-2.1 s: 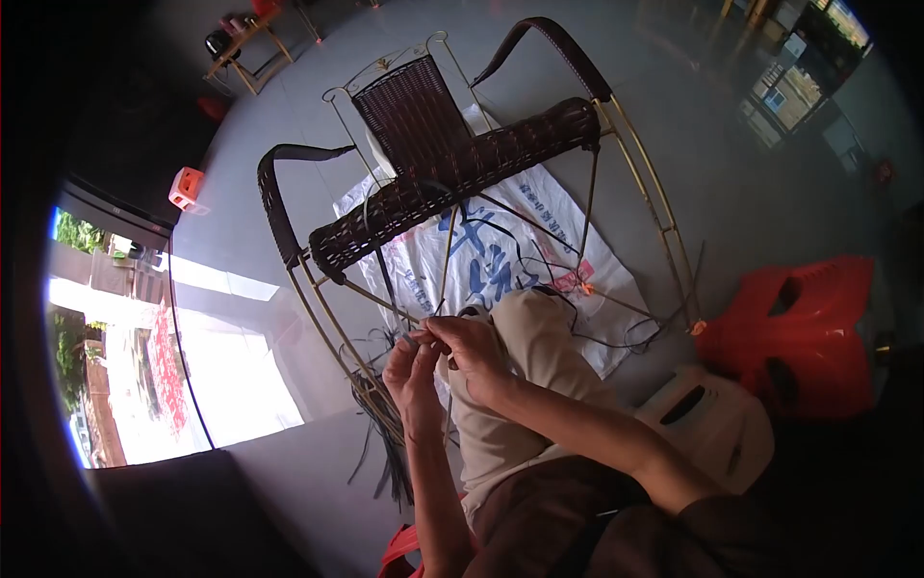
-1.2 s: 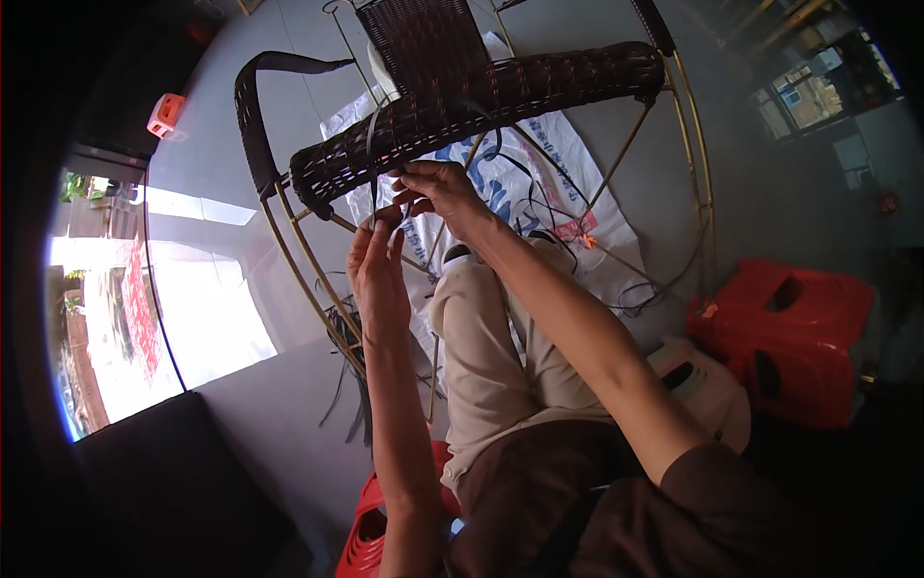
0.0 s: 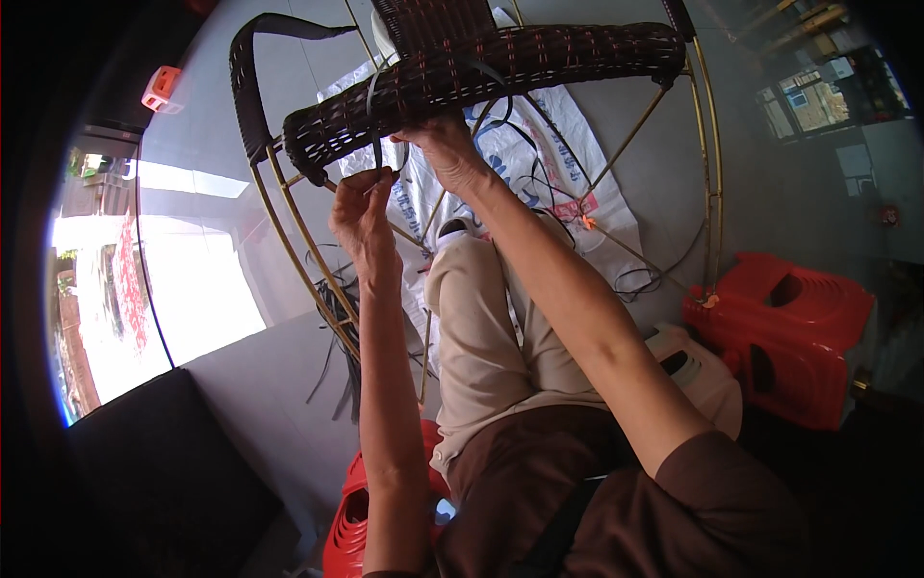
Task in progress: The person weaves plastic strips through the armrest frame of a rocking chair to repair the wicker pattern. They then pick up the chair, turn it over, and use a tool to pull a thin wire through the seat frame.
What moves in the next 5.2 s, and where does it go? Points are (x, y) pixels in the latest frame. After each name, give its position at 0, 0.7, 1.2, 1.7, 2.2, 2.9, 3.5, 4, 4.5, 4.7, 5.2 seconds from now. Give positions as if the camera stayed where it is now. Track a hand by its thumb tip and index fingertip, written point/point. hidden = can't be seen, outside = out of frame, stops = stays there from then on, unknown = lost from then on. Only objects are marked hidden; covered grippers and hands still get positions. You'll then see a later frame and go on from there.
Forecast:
dark plastic weaving strip: (375, 139) (374, 137) (373, 130) (371, 133) (372, 136) (368, 118) (392, 130) stops
left hand: (385, 178)/(378, 173) (383, 173)/(377, 166) (380, 166)/(374, 160) (376, 166)/(371, 158) (378, 166)/(372, 159) (387, 154)/(379, 139) (417, 218)/(409, 196) (376, 153)/(394, 144) (398, 151)/(401, 150) (403, 155)/(402, 149) (409, 157)/(400, 153)
right hand: (394, 130)/(391, 111) (388, 130)/(385, 104) (385, 125)/(387, 87) (389, 126)/(398, 87) (402, 120)/(405, 89) (408, 125)/(398, 97) (415, 167)/(407, 175) (421, 177)/(414, 178) (428, 173)/(423, 166) (409, 153)/(411, 147) (402, 146)/(409, 143)

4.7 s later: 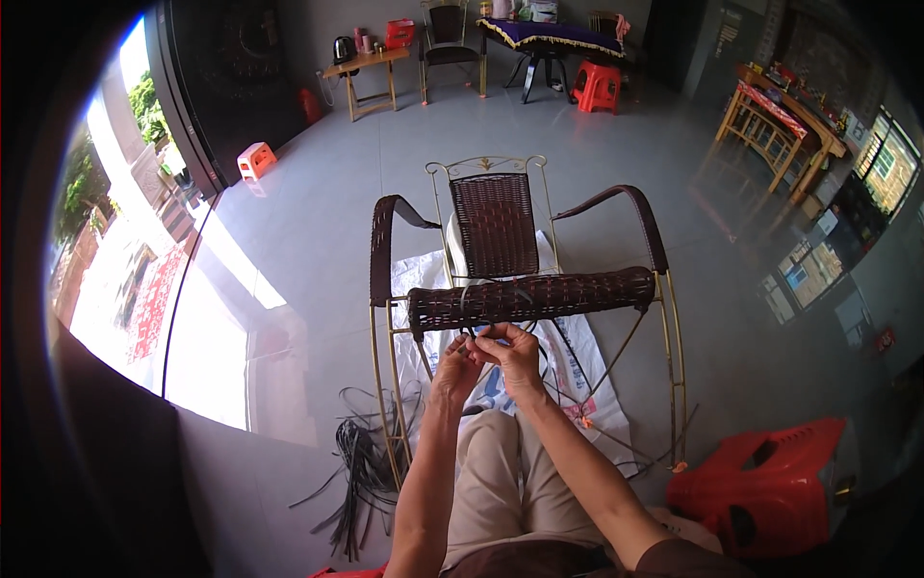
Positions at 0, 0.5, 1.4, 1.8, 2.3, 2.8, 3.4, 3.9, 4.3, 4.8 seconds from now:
dark plastic weaving strip: (466, 318) (469, 317) (470, 314) (468, 323) (460, 321) (464, 327) (472, 323) (478, 320) (493, 319) (462, 316)
left hand: (469, 340)/(469, 336) (472, 343)/(466, 338) (454, 336)/(470, 332) (462, 341)/(467, 345) (462, 345)/(466, 346) (464, 360)/(471, 346) (471, 350)/(477, 350) (473, 347)/(480, 344) (474, 337)/(479, 341) (471, 322)/(477, 328)
right hand: (481, 339)/(482, 336) (477, 333)/(482, 333) (468, 334)/(474, 330) (485, 341)/(485, 331) (479, 348)/(475, 341) (474, 358)/(476, 359) (480, 292)/(475, 281) (461, 281)/(487, 299) (455, 247)/(487, 261) (449, 325)/(474, 352)

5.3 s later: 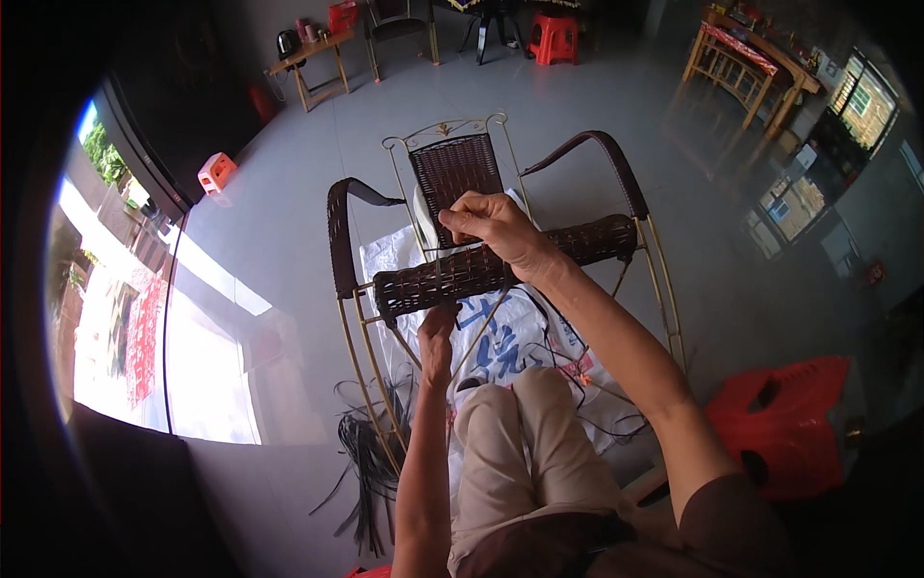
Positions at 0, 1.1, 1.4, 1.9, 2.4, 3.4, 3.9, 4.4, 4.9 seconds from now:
dark plastic weaving strip: (439, 263) (418, 306) (423, 309) (423, 314) (442, 263) (429, 284) stops
left hand: (447, 319)/(454, 306) (424, 316)/(442, 321) (428, 325)/(447, 330) (430, 316)/(450, 322) (443, 323)/(450, 316) (435, 334)/(443, 350) (432, 307)/(427, 302) (428, 305)/(424, 296) (427, 315)/(423, 301)
right hand: (439, 221)/(450, 242) (394, 345)/(431, 366) (398, 345)/(432, 370) (400, 352)/(436, 375) (482, 170)/(498, 165) (443, 336)/(444, 335) (446, 324)/(449, 324) (459, 321)/(458, 326) (452, 309)/(452, 318)

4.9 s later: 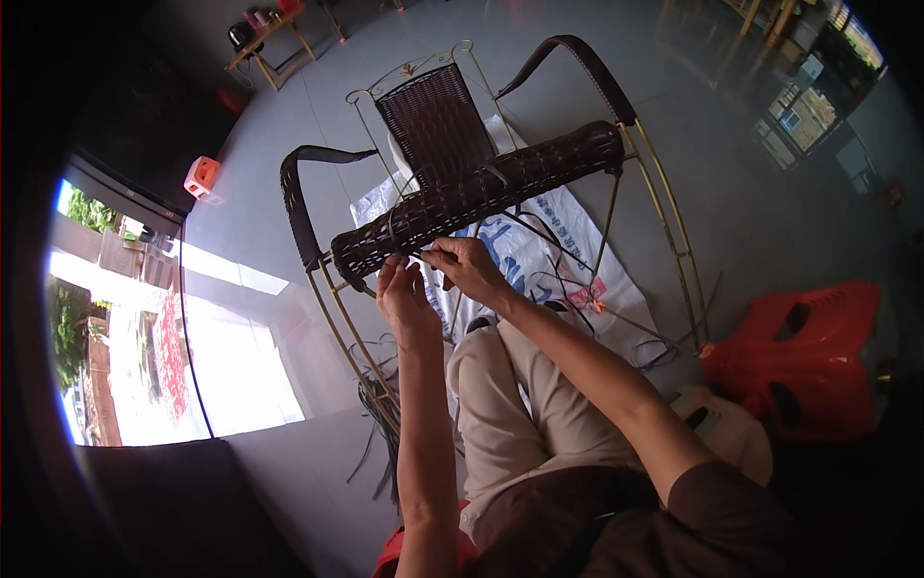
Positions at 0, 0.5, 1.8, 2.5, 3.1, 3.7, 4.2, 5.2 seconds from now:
dark plastic weaving strip: (394, 240) (395, 236) (396, 234) (392, 232) (396, 225) stops
left hand: (400, 267)/(395, 252) (411, 266)/(398, 248) (407, 266)/(399, 250) (408, 266)/(398, 251) (397, 275)/(397, 263) (406, 254)/(395, 236) (404, 255)/(398, 231) (408, 261)/(403, 228)
right hand: (424, 256)/(427, 265) (422, 257)/(433, 258) (421, 248)/(427, 248) (423, 245)/(424, 238) (422, 249)/(419, 244) stops

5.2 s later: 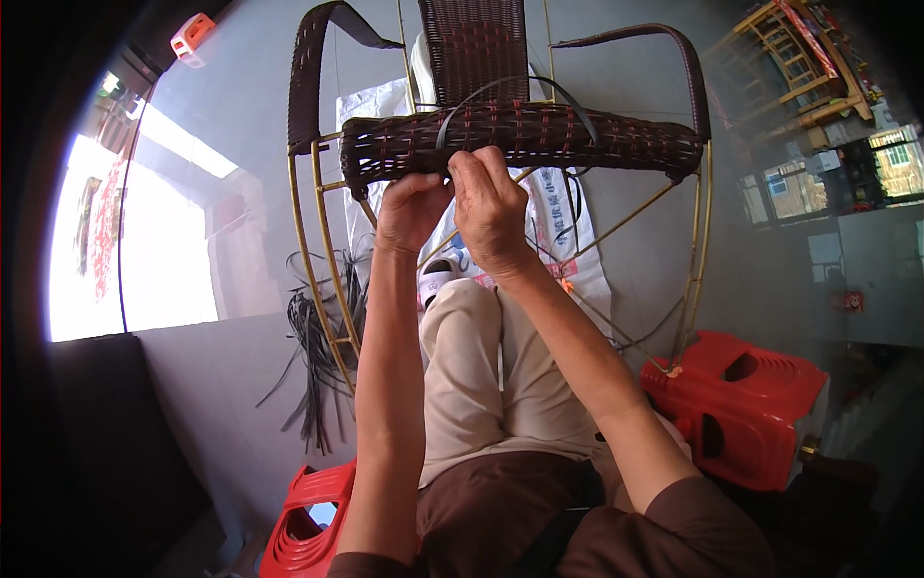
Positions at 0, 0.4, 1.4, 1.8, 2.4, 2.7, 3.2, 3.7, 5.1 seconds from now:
left hand: (428, 180)/(435, 138) (416, 170)/(426, 137) (421, 168)/(419, 169) (419, 160)/(411, 169) (423, 182)/(418, 189) (419, 188)/(422, 194) (424, 185)/(414, 181) (411, 186)/(407, 179) (423, 178)/(426, 182)
right hand: (460, 170)/(457, 162) (457, 177)/(453, 155) (453, 171)/(450, 161) (457, 173)/(457, 167) (456, 174)/(465, 165) (457, 178)/(466, 171) (446, 183)/(459, 170) (432, 191)/(442, 182) (434, 182)/(433, 180)

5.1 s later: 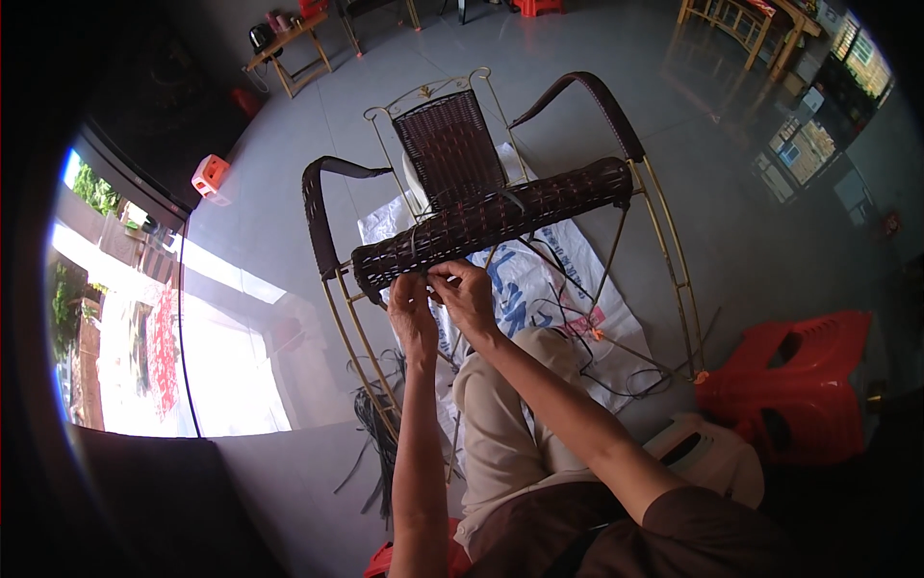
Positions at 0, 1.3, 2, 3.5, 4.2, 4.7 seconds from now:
left hand: (420, 278)/(425, 280) (426, 283)/(432, 281) (424, 294)/(424, 288) (427, 291)/(429, 296) (443, 294)/(441, 291) (452, 291)/(441, 291)

